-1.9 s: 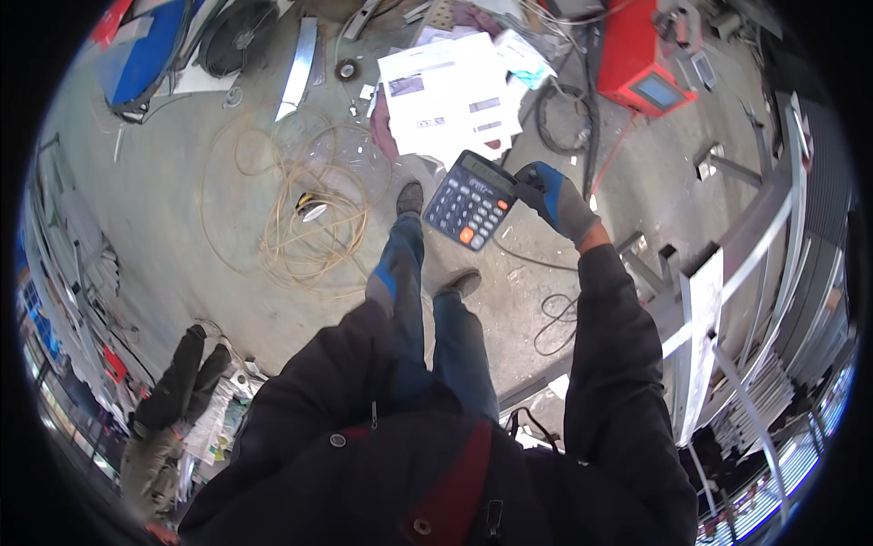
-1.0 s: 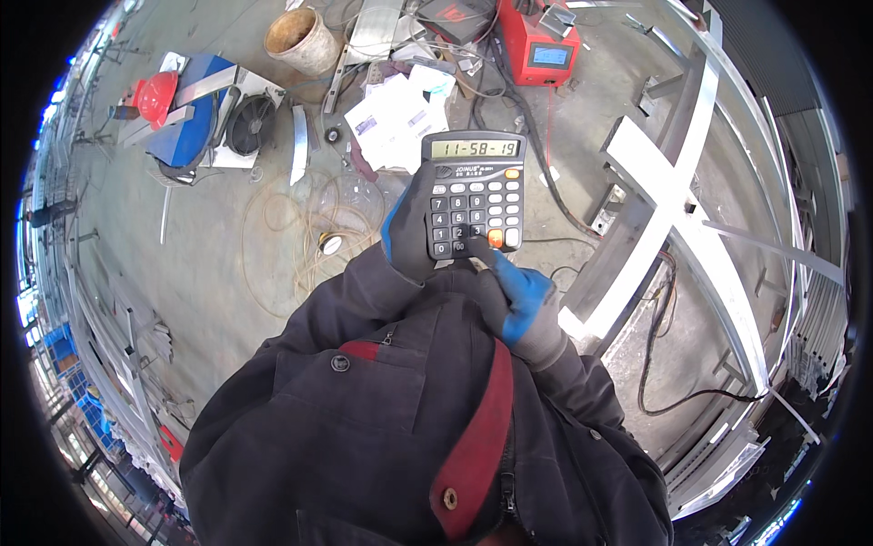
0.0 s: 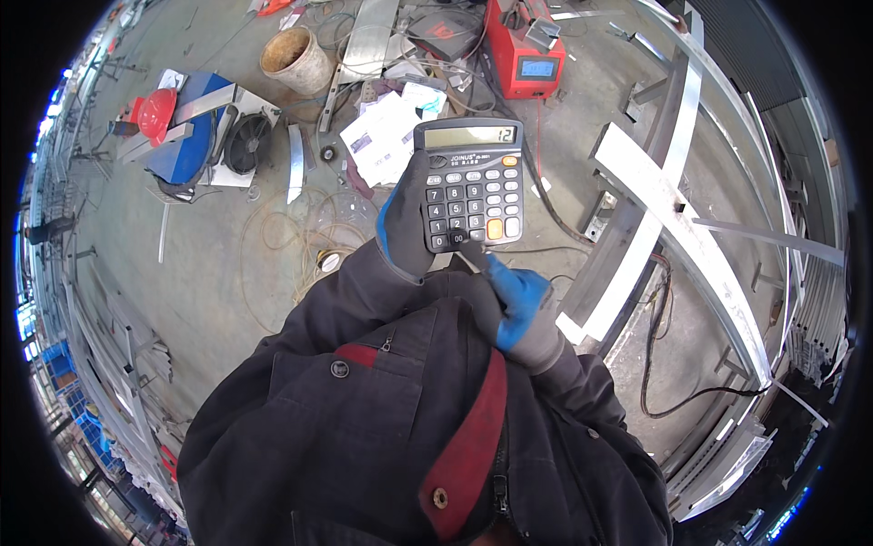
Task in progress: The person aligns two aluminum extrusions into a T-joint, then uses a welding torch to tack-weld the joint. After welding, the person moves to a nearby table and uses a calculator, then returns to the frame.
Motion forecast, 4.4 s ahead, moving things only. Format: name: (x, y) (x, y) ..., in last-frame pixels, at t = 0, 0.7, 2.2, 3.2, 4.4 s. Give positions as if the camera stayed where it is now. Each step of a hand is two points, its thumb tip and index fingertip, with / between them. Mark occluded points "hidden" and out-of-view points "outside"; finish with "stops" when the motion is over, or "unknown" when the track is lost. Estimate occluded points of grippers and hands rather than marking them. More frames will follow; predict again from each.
black desk calculator: (472, 187) (469, 195) (459, 201) (371, 223) (423, 269)
left hand: (432, 175)/(451, 143) (416, 173)/(450, 163) (409, 180)/(446, 174) (361, 214)/(374, 208) (399, 249)/(407, 244)
right hand: (472, 286)/(470, 246) (450, 301)/(449, 264) (447, 299)/(440, 260) (435, 236)/(441, 236) (441, 261)/(445, 267)

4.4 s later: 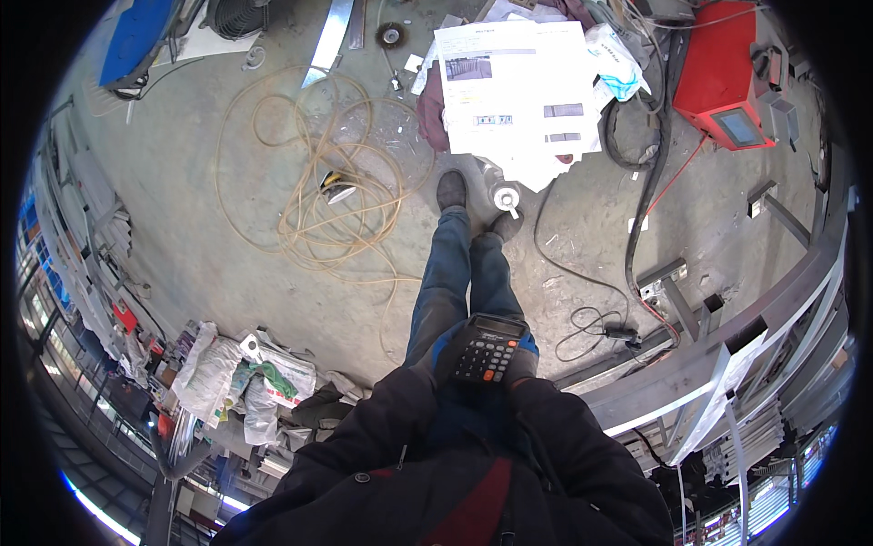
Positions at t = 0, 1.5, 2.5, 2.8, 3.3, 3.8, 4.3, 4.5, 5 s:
black desk calculator: (487, 351) (480, 348) (479, 345) (479, 344) (477, 344) (476, 346) (495, 357) (500, 366) (492, 369)
left hand: (473, 335)/(483, 320) (462, 330)/(474, 318) (462, 329)/(474, 316) (462, 327)/(476, 316) (462, 325)/(476, 318) (460, 333)/(472, 316) (473, 345)/(491, 333) (473, 350)/(495, 343) (459, 347)/(488, 346)

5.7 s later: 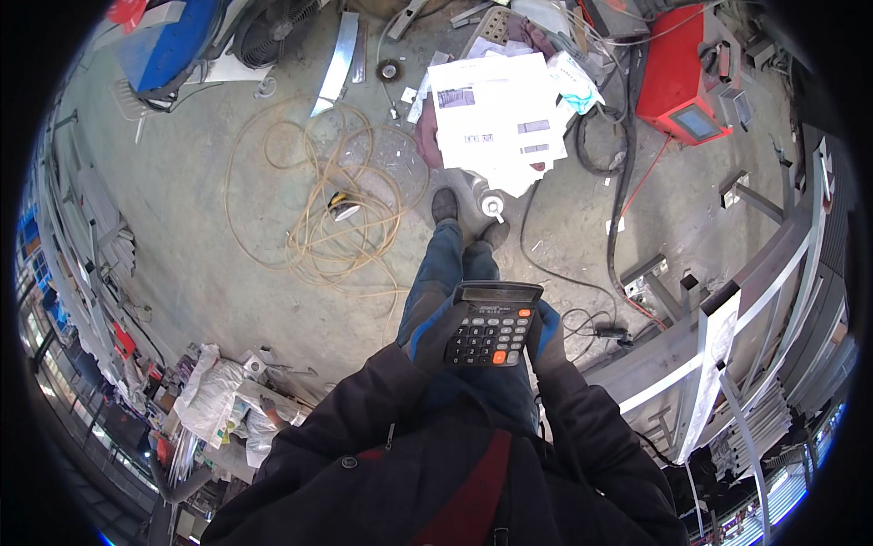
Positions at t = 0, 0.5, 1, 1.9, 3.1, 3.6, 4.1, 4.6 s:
black desk calculator: (491, 325) (505, 361) (521, 472) outside outside outside outside outside
left hand: (459, 300)/(486, 299) (460, 344)/(510, 328) (394, 480)/(574, 374) outside/(583, 533) outside outside outside outside
right hand: (521, 305)/(510, 301) (549, 330)/(534, 309) (585, 515)/(599, 493) outside outside outside outside outside

